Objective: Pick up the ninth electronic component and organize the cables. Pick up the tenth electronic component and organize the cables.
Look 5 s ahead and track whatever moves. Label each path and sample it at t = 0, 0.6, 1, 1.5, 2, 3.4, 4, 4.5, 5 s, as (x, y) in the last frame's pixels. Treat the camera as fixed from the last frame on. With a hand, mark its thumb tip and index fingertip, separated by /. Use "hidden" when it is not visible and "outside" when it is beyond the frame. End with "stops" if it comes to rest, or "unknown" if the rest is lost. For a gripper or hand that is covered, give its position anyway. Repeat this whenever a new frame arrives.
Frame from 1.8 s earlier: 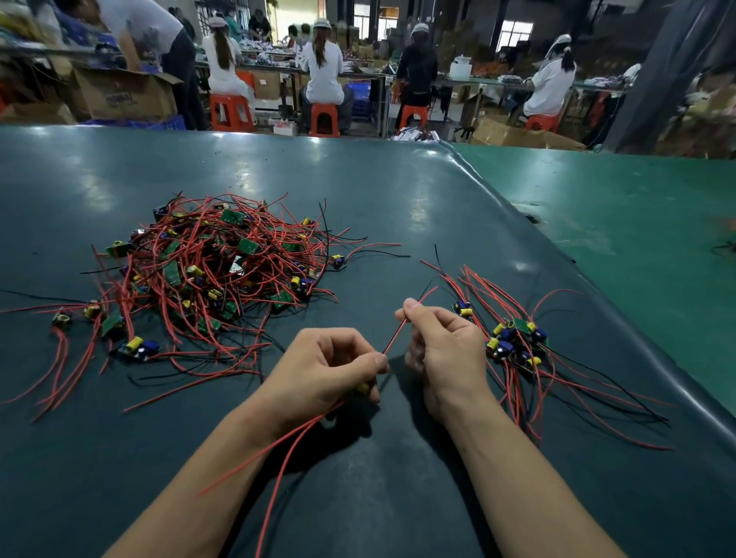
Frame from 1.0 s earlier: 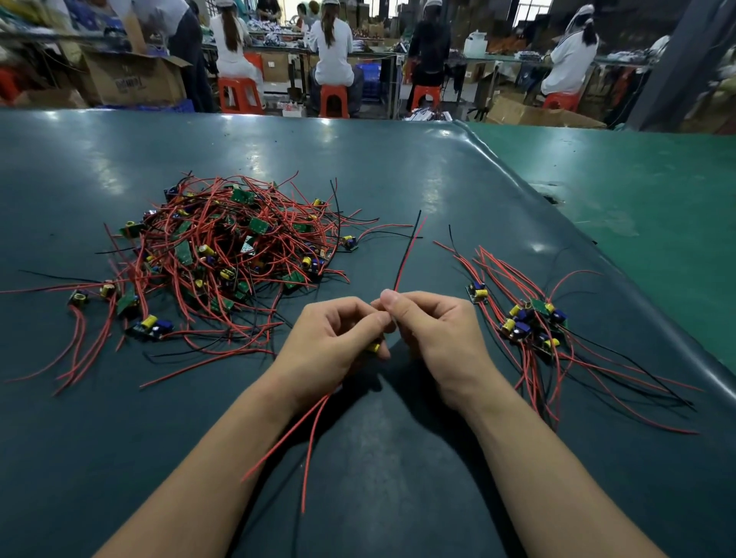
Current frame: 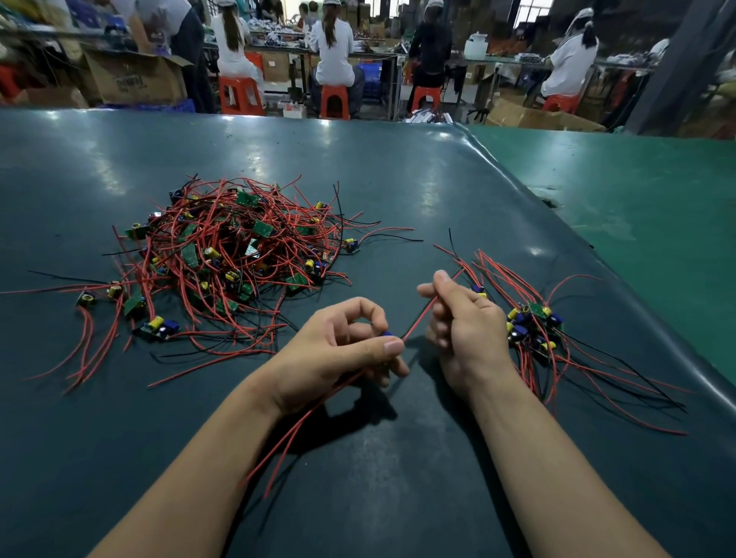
small green circuit board with red and black wires: (388, 339) (337, 258) (384, 302) (379, 300) (358, 288) (387, 297) hidden hidden hidden
left hand: (397, 347)/(382, 328) (331, 275)/(335, 249) (391, 321)/(390, 287) (394, 319)/(387, 292) (374, 305)/(362, 275) (377, 290)/(377, 299) (341, 287)/(339, 291) (283, 299)/(273, 284) (299, 290)/(283, 269)
right hand: (434, 273)/(419, 291) (366, 309)/(364, 301) (400, 281)/(390, 286) (452, 271)/(439, 277) (446, 262)/(419, 279) (368, 309)/(371, 293) (460, 272)/(439, 288) (432, 275)/(414, 297) (423, 280)/(406, 304)

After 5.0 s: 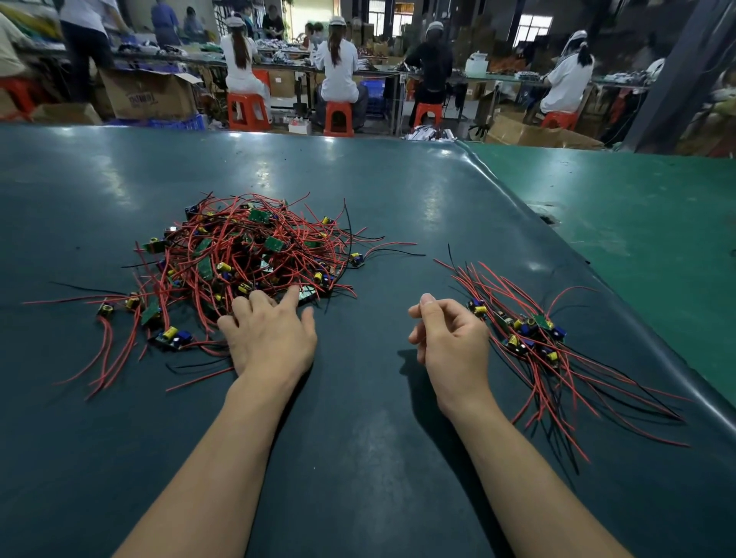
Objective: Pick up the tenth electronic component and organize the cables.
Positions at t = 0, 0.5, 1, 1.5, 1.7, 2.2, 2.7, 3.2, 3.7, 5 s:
small green circuit board with red and black wires: (306, 295) (377, 289) (406, 300) (371, 291) (364, 289) (396, 309) (399, 324) (403, 333) (402, 345) (402, 322)
left hand: (307, 302)/(292, 282) (360, 300)/(361, 293) (414, 323)/(399, 330) (372, 292)/(373, 298) (356, 283)/(360, 290) (391, 307)/(390, 325) (396, 311)/(400, 329) (406, 338)/(399, 337) (403, 356)/(391, 350) (404, 332)/(393, 329)
right hand: (425, 294)/(409, 317) (419, 287)/(400, 319) (413, 291)/(420, 299) (398, 301)/(393, 294) (417, 291)/(399, 297) (395, 303)/(379, 305) (396, 305)/(391, 306) (420, 288)/(424, 304) (448, 289)/(450, 282) (404, 296)/(414, 279)

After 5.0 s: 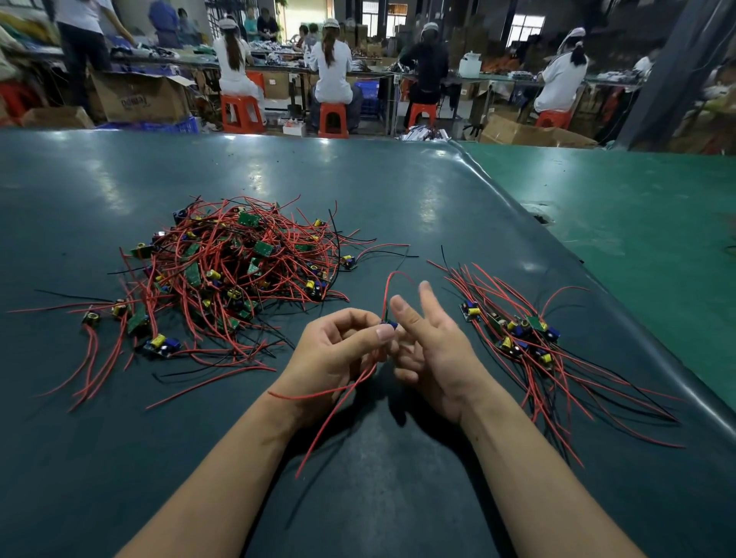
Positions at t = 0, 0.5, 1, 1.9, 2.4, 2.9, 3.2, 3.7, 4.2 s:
small green circuit board with red and black wires: (390, 328) (394, 337) (397, 346) (359, 302) (385, 312) (382, 324) (381, 332) (383, 341) (381, 340)
left hand: (395, 337)/(384, 333) (396, 338)/(395, 340) (404, 345)/(392, 357) (366, 319)/(364, 296) (388, 319)/(379, 311) (395, 337)/(382, 317) (395, 341)/(383, 330) (397, 349)/(382, 339) (394, 352)/(383, 341)
right hand: (394, 300)/(406, 281) (387, 317)/(393, 317) (420, 291)/(426, 295) (369, 330)/(365, 312) (397, 296)/(381, 309) (391, 304)/(386, 312) (425, 289)/(412, 296) (453, 284)/(437, 288) (459, 295)/(457, 281)

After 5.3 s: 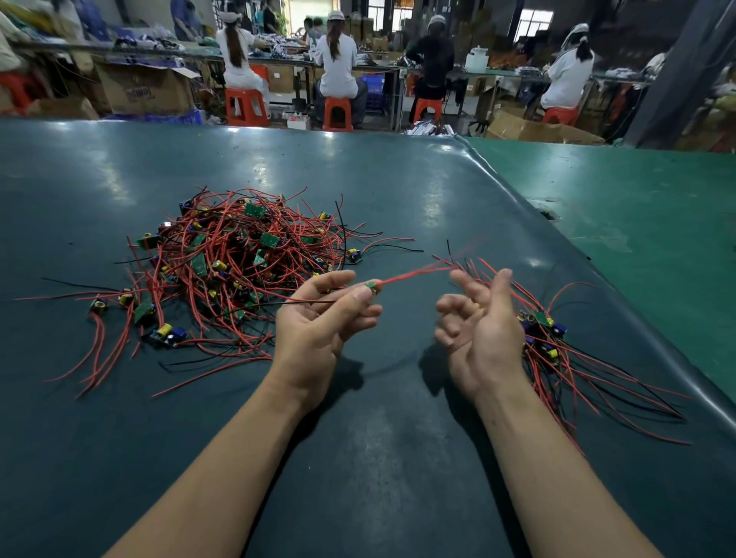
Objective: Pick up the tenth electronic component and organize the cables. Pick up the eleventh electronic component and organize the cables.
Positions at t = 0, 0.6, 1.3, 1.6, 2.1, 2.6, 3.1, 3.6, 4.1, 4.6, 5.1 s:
small green circuit board with red and black wires: (370, 288) (374, 304) hidden hidden hidden hidden hidden hidden hidden hidden hidden
small green circuit board with red and black wires: hidden hidden hidden hidden (256, 291) (299, 300) (389, 308) (376, 309) (365, 313) (360, 305) (368, 332)
left hand: (370, 298)/(358, 280) (370, 279)/(359, 315) (328, 302)/(321, 290) (254, 301)/(227, 278) (254, 294)/(244, 287) (308, 305)/(296, 301) (376, 308)/(364, 293) (380, 318)/(376, 296) (368, 306)/(369, 302) (354, 294)/(374, 291) (376, 310)/(394, 333)
right hand: (502, 266)/(449, 272) (362, 318)/(368, 308) (454, 283)/(433, 303) (436, 283)/(419, 307) (419, 287)/(408, 314) (420, 287)/(406, 312) (397, 294)/(383, 303) (382, 307)/(379, 311) (394, 302)/(394, 307) (385, 308)/(384, 293) (389, 298)/(384, 310)

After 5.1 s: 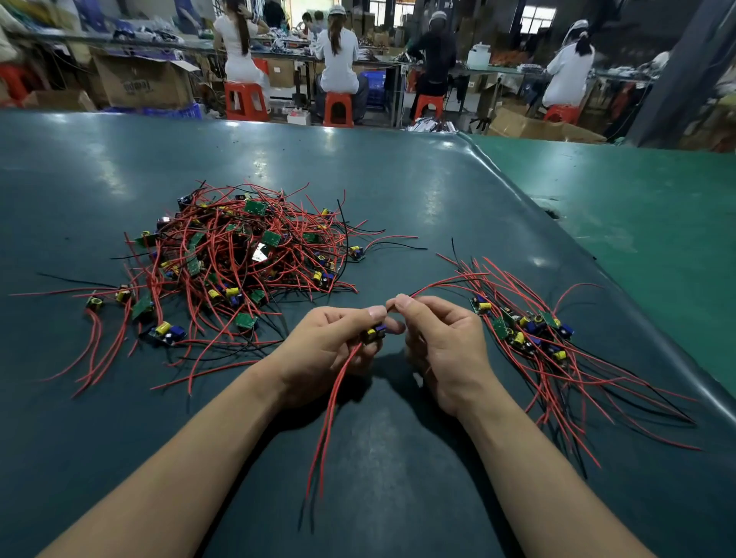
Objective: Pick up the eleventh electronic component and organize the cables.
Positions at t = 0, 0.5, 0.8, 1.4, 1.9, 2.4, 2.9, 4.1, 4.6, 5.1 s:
small green circuit board with red and black wires: (373, 333) (369, 343) (364, 349) (360, 353) (366, 336) (383, 342) (378, 340) (343, 288) (384, 300) (384, 318)
left hand: (382, 310)/(400, 334) (384, 327)/(396, 351) (379, 332)/(392, 358) (379, 340)/(387, 366) (377, 313)/(395, 334) (384, 319)/(383, 329) (378, 314)/(376, 322) (332, 275)/(353, 283) (382, 324)/(384, 292) (400, 333)/(384, 324)
right hand: (395, 298)/(389, 310) (408, 303)/(407, 266) (421, 296)/(414, 280) (443, 290)/(436, 282) (414, 283)/(396, 294) (385, 305)/(383, 311) (391, 302)/(376, 305) (371, 321)/(372, 303) (402, 289)/(392, 301) (398, 292)/(399, 308)

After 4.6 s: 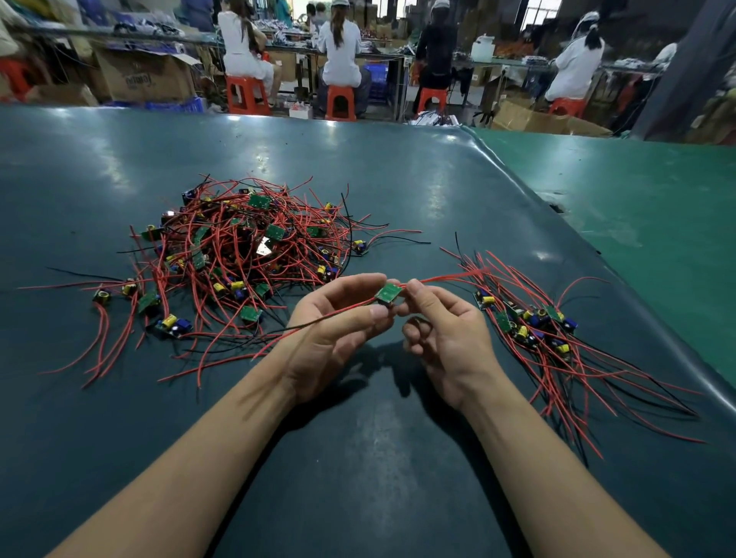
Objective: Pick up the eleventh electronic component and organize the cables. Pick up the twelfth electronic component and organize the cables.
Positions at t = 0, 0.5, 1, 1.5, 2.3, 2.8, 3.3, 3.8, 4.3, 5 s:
small green circuit board with red and black wires: (389, 293) (388, 311) (371, 320) (370, 284) hidden hidden hidden hidden hidden hidden
small green circuit board with red and black wires: (238, 289) (238, 289) (238, 289) (238, 289) (238, 289) (268, 283) (298, 277) (328, 270) (412, 290) (366, 296)
left hand: (387, 317)/(388, 286) (404, 326)/(389, 317) (381, 338)/(354, 318) (360, 281)/(367, 307) (366, 282)/(372, 276) (306, 277)/(297, 264) (260, 288)/(238, 271) (336, 275)/(322, 250) (405, 316)/(395, 322) (359, 294)/(374, 294)
right hand: (407, 282)/(397, 295) (403, 286)/(403, 301) (454, 277)/(449, 291) (368, 314)/(377, 268) (479, 263)/(465, 280) (487, 273)/(462, 287) (467, 273)/(447, 288) (409, 276)/(391, 300) (423, 275)/(400, 277) (390, 292)/(373, 296)

